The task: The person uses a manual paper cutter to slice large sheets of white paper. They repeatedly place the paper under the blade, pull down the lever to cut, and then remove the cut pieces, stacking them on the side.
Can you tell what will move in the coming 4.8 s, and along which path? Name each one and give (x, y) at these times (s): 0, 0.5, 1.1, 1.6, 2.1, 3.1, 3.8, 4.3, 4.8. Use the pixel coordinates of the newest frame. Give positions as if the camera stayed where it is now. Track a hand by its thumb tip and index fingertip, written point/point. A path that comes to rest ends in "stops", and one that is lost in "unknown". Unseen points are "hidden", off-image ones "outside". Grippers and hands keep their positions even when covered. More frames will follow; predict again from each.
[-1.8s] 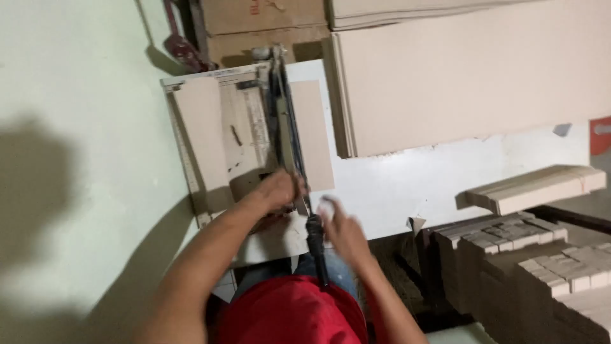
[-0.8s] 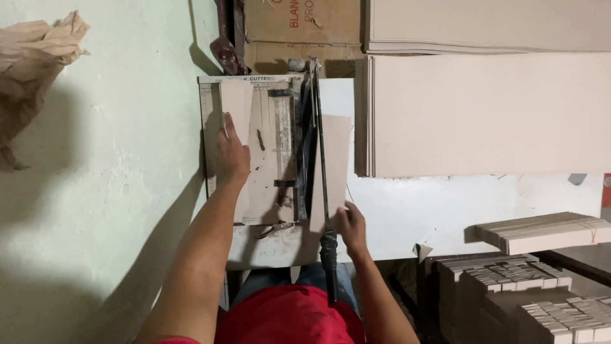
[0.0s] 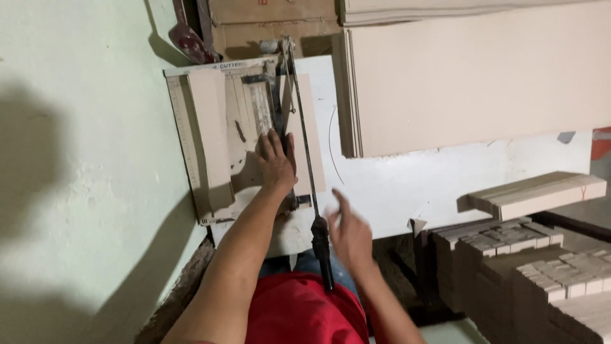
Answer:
paper cutter blade lever with black handle: (311, 179) (308, 163) (311, 179) (311, 179) (311, 179) (305, 157) (306, 166) (308, 181) (308, 181)
narrow leftover paper piece: (310, 134) (310, 134) (317, 131) (315, 140) (296, 134) (292, 128) (292, 131) (271, 162) (199, 217)
narrow paper strip: hidden (291, 122) (236, 156) (212, 125) (213, 122) (213, 136) stops
left hand: (294, 178)/(287, 135) (296, 177)/(292, 136) (267, 203)/(268, 204) (242, 178)/(235, 161) (237, 164)/(213, 132) (286, 178)/(288, 137) (293, 177)/(292, 138) (304, 217)/(298, 213) (270, 219)/(267, 220)
right hand: (323, 210)/(333, 188) (312, 240)/(324, 210) (315, 178)/(331, 172) (323, 177)/(329, 166) (316, 167)/(316, 156) (308, 239)/(319, 210) (309, 242)/(322, 210) (350, 250)/(352, 223) (334, 207)/(341, 196)

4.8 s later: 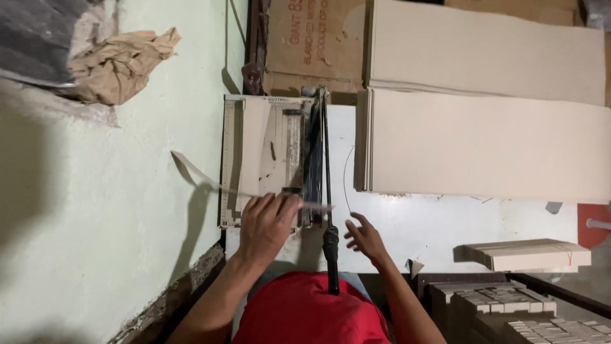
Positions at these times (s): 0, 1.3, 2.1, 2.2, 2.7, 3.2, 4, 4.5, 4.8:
narrow leftover paper piece: (243, 194) (250, 150) (249, 142) (247, 150) stops
large off-white paper sheet: (495, 146) (495, 146) (495, 146) (495, 146) (498, 150) (502, 149) (521, 147) (491, 181) (471, 194)
left hand: (299, 205)/(296, 206) (262, 183)/(234, 164) (261, 193)/(237, 173) (283, 188)/(253, 161) (392, 193)/(370, 178) (385, 181)/(366, 183) (432, 193)/(431, 196) (277, 242)/(276, 241) (258, 269)/(258, 263)
right hand: (345, 221)/(351, 217) (312, 210)/(318, 193) (367, 291)/(372, 285) (371, 281)/(375, 274) (428, 191)/(427, 193) (434, 191)/(430, 191) (478, 184)/(466, 196) (408, 224)/(405, 236) (382, 229)/(382, 243)

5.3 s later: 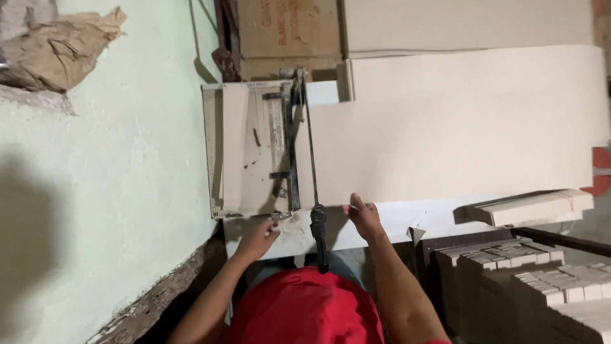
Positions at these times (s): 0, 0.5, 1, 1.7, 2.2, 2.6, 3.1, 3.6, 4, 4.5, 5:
paper cutter blade lever with black handle: (314, 178) (314, 178) (314, 178) (314, 178) (312, 167) (310, 162) (315, 174) (315, 174) (315, 174) (315, 174) (312, 167)
large off-white paper sheet: (449, 145) (443, 136) (426, 133) (428, 130) (430, 124) (437, 122) (437, 122) (447, 130) (438, 126) (438, 125) (443, 130)
narrow paper strip: hidden hidden hidden hidden hidden (300, 127) (295, 152) (235, 126) stops
left hand: (279, 232)/(277, 225) (299, 172)/(294, 152) (295, 154)/(292, 130) (303, 175)/(298, 140) (300, 177)/(294, 143) (299, 178)/(298, 140) (312, 185)/(305, 189) (239, 167)/(245, 168) (284, 168)/(288, 145) (301, 184)/(298, 142) (301, 179)/(300, 142)
right hand: (353, 194)/(350, 205) (350, 181)/(345, 191) (348, 181)/(345, 193) (345, 179)/(342, 191) (302, 208)/(320, 192) (311, 231)/(318, 204) (334, 197)/(327, 194) (376, 181)/(375, 191) (351, 182)/(350, 188) (321, 195)/(327, 187) (309, 229)/(322, 202)

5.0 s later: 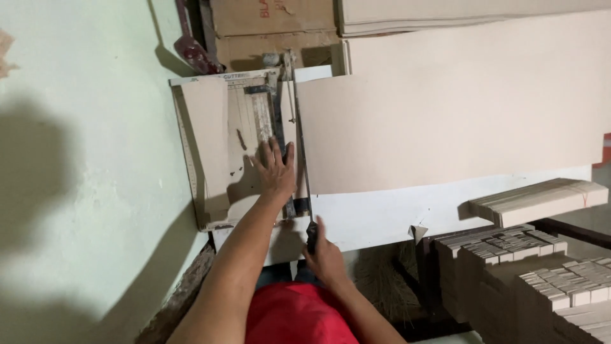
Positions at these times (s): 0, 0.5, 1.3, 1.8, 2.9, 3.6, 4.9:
paper cutter blade lever with black handle: (305, 172) (309, 188) stops
large off-white paper sheet: (453, 126) (453, 126) (445, 133) (439, 128) (441, 129) (439, 127) (438, 138)
narrow paper strip: (290, 132) (244, 147) (214, 117) (213, 141) (213, 141) hidden hidden
narrow paper strip: hidden hidden hidden hidden (282, 177) (216, 136) (209, 139)
left hand: (293, 184)/(291, 142) (273, 203)/(265, 209) (222, 147)/(199, 118) (292, 180)/(285, 140) (298, 212)/(297, 215) (223, 189)/(224, 192) (292, 180)/(287, 148)
right hand: (305, 245)/(318, 214) (376, 187)/(381, 193) (363, 194)/(363, 201) (349, 187)/(347, 202) (313, 197)/(312, 181) (324, 115)/(305, 122) (349, 194)/(346, 206)

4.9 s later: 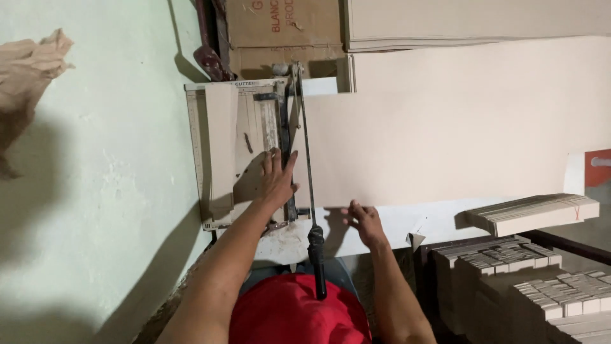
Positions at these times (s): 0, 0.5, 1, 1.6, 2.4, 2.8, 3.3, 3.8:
paper cutter blade lever with black handle: (311, 193) (311, 193) (309, 178) (313, 191) (313, 191) (313, 191) (308, 178) (311, 192)
large off-white paper sheet: (434, 148) (428, 142) (429, 139) (441, 147) (426, 148) (422, 146) (430, 147) (430, 147)
narrow paper strip: hidden hidden hidden (295, 166) (225, 129) (224, 143) stops
narrow paper strip: hidden hidden hidden hidden hidden hidden (295, 142) (296, 158)
left hand: (297, 183)/(294, 154) (302, 189)/(293, 151) (294, 192)/(294, 150) (305, 210)/(297, 212) (234, 156)/(214, 127) (303, 189)/(295, 149) (296, 192)/(294, 150) (307, 198)/(305, 196)
right hand: (350, 199)/(347, 211) (348, 195)/(344, 206) (304, 252)/(319, 222) (333, 233)/(330, 223) (345, 200)/(345, 207) (341, 196)/(338, 204) (304, 251)/(320, 222) (325, 234)/(330, 219)

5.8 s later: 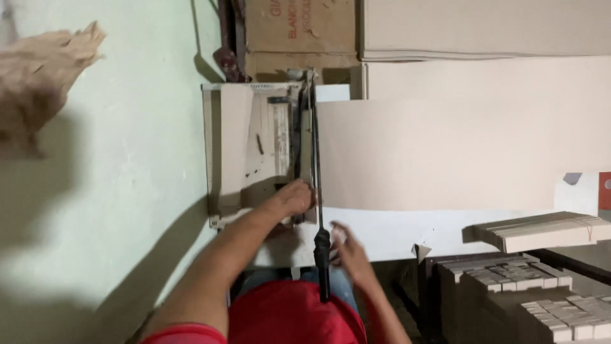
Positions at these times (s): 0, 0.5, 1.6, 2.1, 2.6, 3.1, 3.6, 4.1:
paper cutter blade lever with black handle: (319, 194) (319, 194) (315, 172) (317, 177) (319, 195) (319, 195) (319, 195) (317, 181)
large off-white paper sheet: (437, 155) (438, 161) (431, 159) (431, 159) (431, 159) (422, 171) (415, 155) (424, 155)
narrow paper strip: (306, 158) (232, 140) (230, 142) (230, 142) (230, 142) hidden hidden hidden
narrow paper strip: hidden hidden (306, 145) (308, 145) (266, 161) (232, 131) (235, 139) (235, 139)
left hand: (314, 196)/(313, 196) (235, 186)/(235, 191) (305, 194)/(303, 151) (306, 196)/(307, 153) (290, 215)/(288, 216) (255, 160)/(227, 130) (306, 177)/(301, 141) (305, 189)/(304, 149)
right hand: (335, 233)/(333, 224) (374, 212)/(375, 222) (309, 247)/(323, 225) (310, 255)/(324, 226) (368, 222)/(369, 223) (376, 219)/(378, 228) (363, 201)/(361, 206) (309, 252)/(324, 226)

